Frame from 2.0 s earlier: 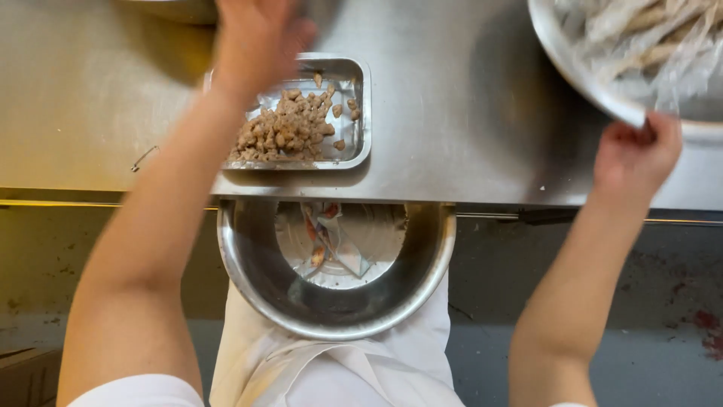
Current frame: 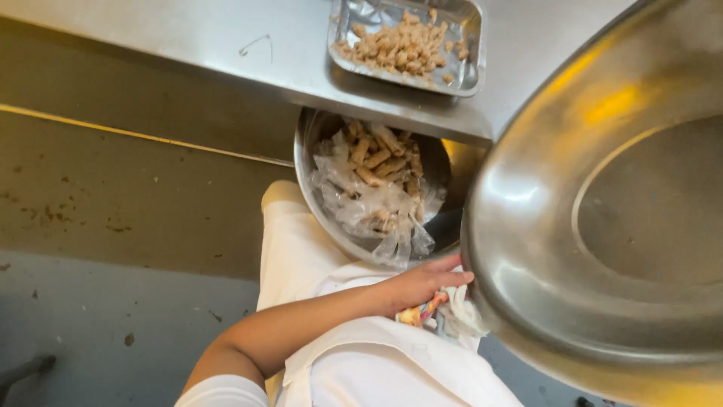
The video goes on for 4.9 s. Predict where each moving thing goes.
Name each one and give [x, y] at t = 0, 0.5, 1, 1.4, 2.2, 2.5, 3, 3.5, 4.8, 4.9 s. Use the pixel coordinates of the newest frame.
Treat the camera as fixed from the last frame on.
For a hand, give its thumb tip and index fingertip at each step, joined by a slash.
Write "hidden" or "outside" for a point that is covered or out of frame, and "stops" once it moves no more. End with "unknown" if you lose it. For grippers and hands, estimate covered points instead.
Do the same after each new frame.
deep steel basin: [386, 181] [386, 181] [386, 181] [386, 181] [386, 181] [386, 181] [386, 181] [386, 181] [414, 194] [414, 194]
white patterned cloth: [450, 313] [406, 281] [418, 185] [389, 205] [440, 234] stops
sausage in clear plastic sleeve: hidden hidden hidden hidden [443, 220] [431, 233] [425, 225] [519, 204] [474, 205] [477, 205]
left hand: [475, 280]/[481, 264] [399, 258]/[408, 262] [389, 172]/[388, 173] [398, 244]/[389, 237] [448, 153]/[451, 159] [412, 141]/[419, 164] [424, 203]/[443, 187] [440, 126]/[438, 123] [308, 150]/[288, 134] [303, 160]/[289, 142]

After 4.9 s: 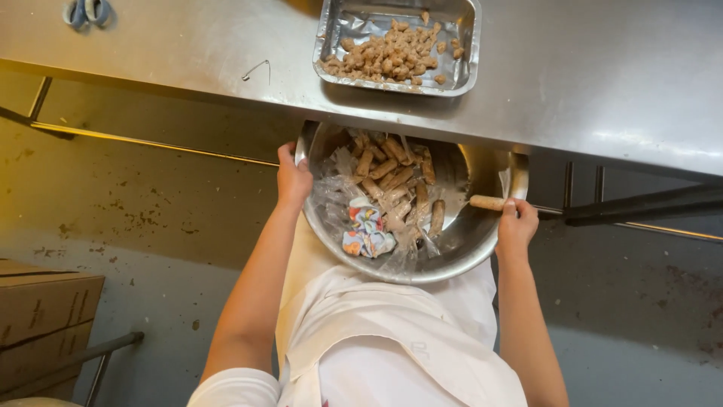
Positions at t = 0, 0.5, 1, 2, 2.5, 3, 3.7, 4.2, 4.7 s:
white patterned cloth: [367, 231] [367, 231] [367, 231] [367, 231] [367, 231] [367, 231] [367, 231] [388, 213] [391, 209]
open safety pin: [258, 70] [258, 70] [277, 78] [326, 99] [297, 60] stops
sausage in clear plastic sleeve: [488, 203] [475, 216] [437, 180] [400, 188] [409, 202] [403, 226] [399, 238] [395, 233] [400, 229]
left hand: [304, 161]/[291, 145] [267, 74]/[259, 71] [320, 106]/[307, 96] [343, 95]/[344, 88] [400, 195]/[403, 187] [402, 223]/[396, 222] [393, 206]/[394, 203] [394, 221]/[390, 211] [399, 209]/[399, 213]
right hand: [508, 203]/[504, 203] [501, 212]/[497, 211] [463, 171]/[456, 164] [425, 175]/[415, 175] [423, 200]/[418, 199] [410, 220]/[414, 210] [404, 220]/[394, 223] [397, 220]/[391, 227] [399, 223]/[394, 229]

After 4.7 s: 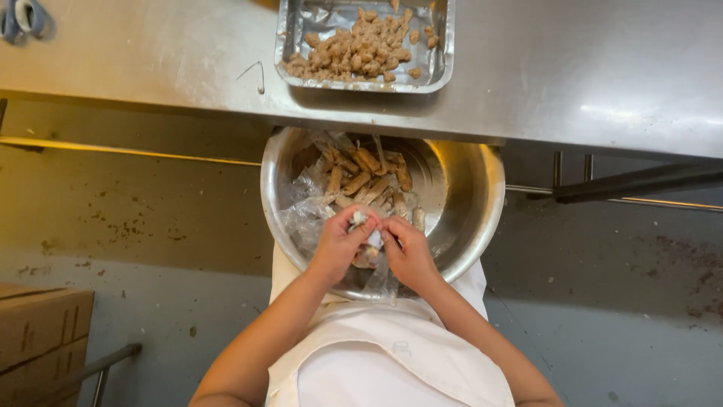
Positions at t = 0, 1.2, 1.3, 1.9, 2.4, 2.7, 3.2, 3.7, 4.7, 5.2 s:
white patterned cloth: [365, 232] [319, 219] stops
sausage in clear plastic sleeve: hidden [374, 217] [372, 231] [378, 234] [397, 225] [386, 210] [389, 212] [402, 216] [387, 237] [377, 243]
left hand: [377, 221]/[378, 225] [359, 154]/[375, 163] [350, 147]/[364, 163] [330, 135]/[337, 149] [297, 110]/[287, 97] [319, 128]/[317, 128] [366, 173]/[373, 167] [341, 158]/[336, 128] [382, 229]/[383, 229] [374, 233]/[376, 226]
right hand: [380, 234]/[376, 240] [379, 184]/[365, 185] [378, 196]/[367, 201] [383, 218]/[375, 226] [392, 215]/[388, 220] [406, 191]/[399, 191] [406, 189]/[398, 191] [401, 201]/[395, 210] [391, 226]/[388, 219] [379, 232]/[379, 229]

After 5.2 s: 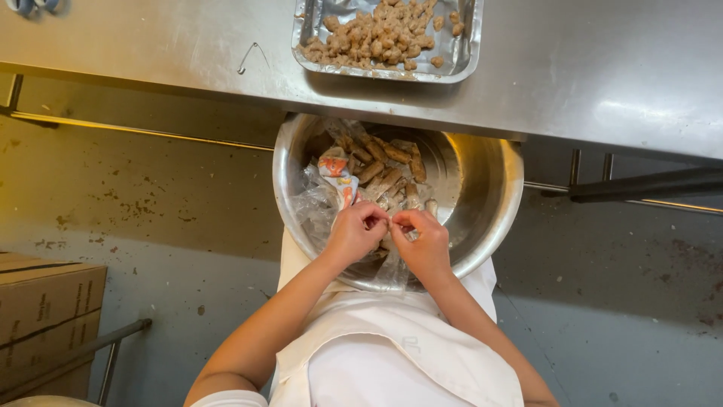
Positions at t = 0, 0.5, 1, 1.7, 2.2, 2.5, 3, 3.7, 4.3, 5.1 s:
white patterned cloth: [338, 181] [338, 181] [347, 203] [340, 202] [351, 195] stops
sausage in clear plastic sleeve: [389, 234] [393, 230] [397, 221] [391, 209] hidden hidden hidden hidden hidden hidden
sausage in clear plastic sleeve: hidden hidden hidden hidden hidden hidden [418, 230] [411, 238] [465, 218] [393, 223]
left hand: [386, 225]/[388, 217] [387, 218]/[387, 216] [351, 182]/[348, 171] [355, 188]/[347, 157] [374, 102]/[372, 57] [384, 220]/[389, 204] [426, 223]/[428, 193] [364, 163]/[372, 151] [404, 157]/[404, 152] [377, 190]/[387, 198]
right hand: [392, 224]/[392, 221] [401, 217]/[402, 208] [403, 203]/[390, 206] [401, 194]/[392, 187] [427, 228]/[429, 230] [432, 236]/[419, 226] [420, 210]/[418, 216] [411, 220]/[403, 232] [464, 222]/[455, 233] [402, 195]/[400, 192]

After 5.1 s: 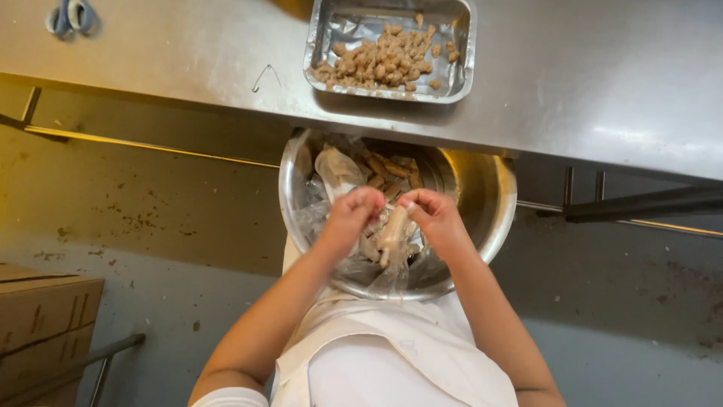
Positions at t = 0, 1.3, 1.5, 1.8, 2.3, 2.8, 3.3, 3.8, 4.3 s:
white patterned cloth: [338, 175] [338, 175] [344, 183] [368, 214] [344, 184] stops
sausage in clear plastic sleeve: [393, 230] [386, 251] [394, 246] [386, 239] [389, 212] hidden hidden hidden hidden
sausage in clear plastic sleeve: hidden hidden hidden hidden hidden hidden [397, 243] [396, 235] [392, 223]
left hand: [378, 198]/[387, 205] [371, 208]/[371, 202] [353, 227]/[352, 221] [371, 219]/[370, 220] [395, 222]/[391, 192] [388, 217]/[394, 197] [386, 163]/[394, 181] [393, 188]/[403, 191] [396, 196]/[397, 214]
right hand: [401, 203]/[400, 200] [389, 232]/[380, 234] [392, 234]/[382, 235] [379, 229]/[372, 232] [413, 214]/[406, 207] [422, 226]/[419, 224] [405, 216]/[396, 220] [401, 220]/[390, 227] [397, 209]/[381, 207]

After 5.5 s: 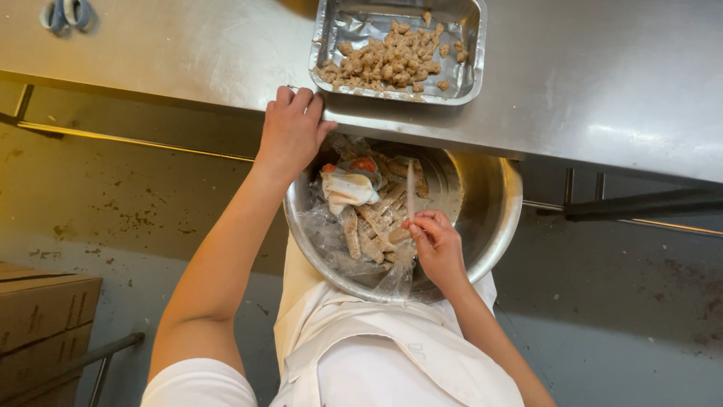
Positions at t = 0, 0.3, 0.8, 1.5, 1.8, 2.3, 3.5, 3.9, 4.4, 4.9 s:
white patterned cloth: [349, 184] [349, 184] [349, 184] [349, 184] [349, 184] [349, 184] [349, 184] [362, 189] [376, 205] [349, 172]
open safety pin: [290, 87] [289, 82] [286, 73] [282, 59] stops
sausage in clear plastic sleeve: [402, 233] [405, 234] [410, 234] [418, 229] [412, 231] [413, 228] [405, 240] [397, 240] [379, 234] hidden
left hand: [330, 125]/[318, 100] [347, 144]/[347, 143] [403, 208]/[409, 212] [296, 94]/[296, 81] [426, 224]/[429, 236] [411, 223]/[412, 210] [403, 232]/[405, 231] [360, 192]/[362, 187] [355, 204]/[360, 199] [361, 204]/[372, 189]
right hand: [414, 224]/[406, 225] [426, 215]/[417, 215] [428, 211]/[421, 209] [418, 221]/[410, 225] [410, 213]/[418, 208] [415, 221]/[414, 215] [409, 233]/[406, 227] [404, 218]/[397, 215] [377, 226]/[370, 229] [414, 161]/[420, 153]

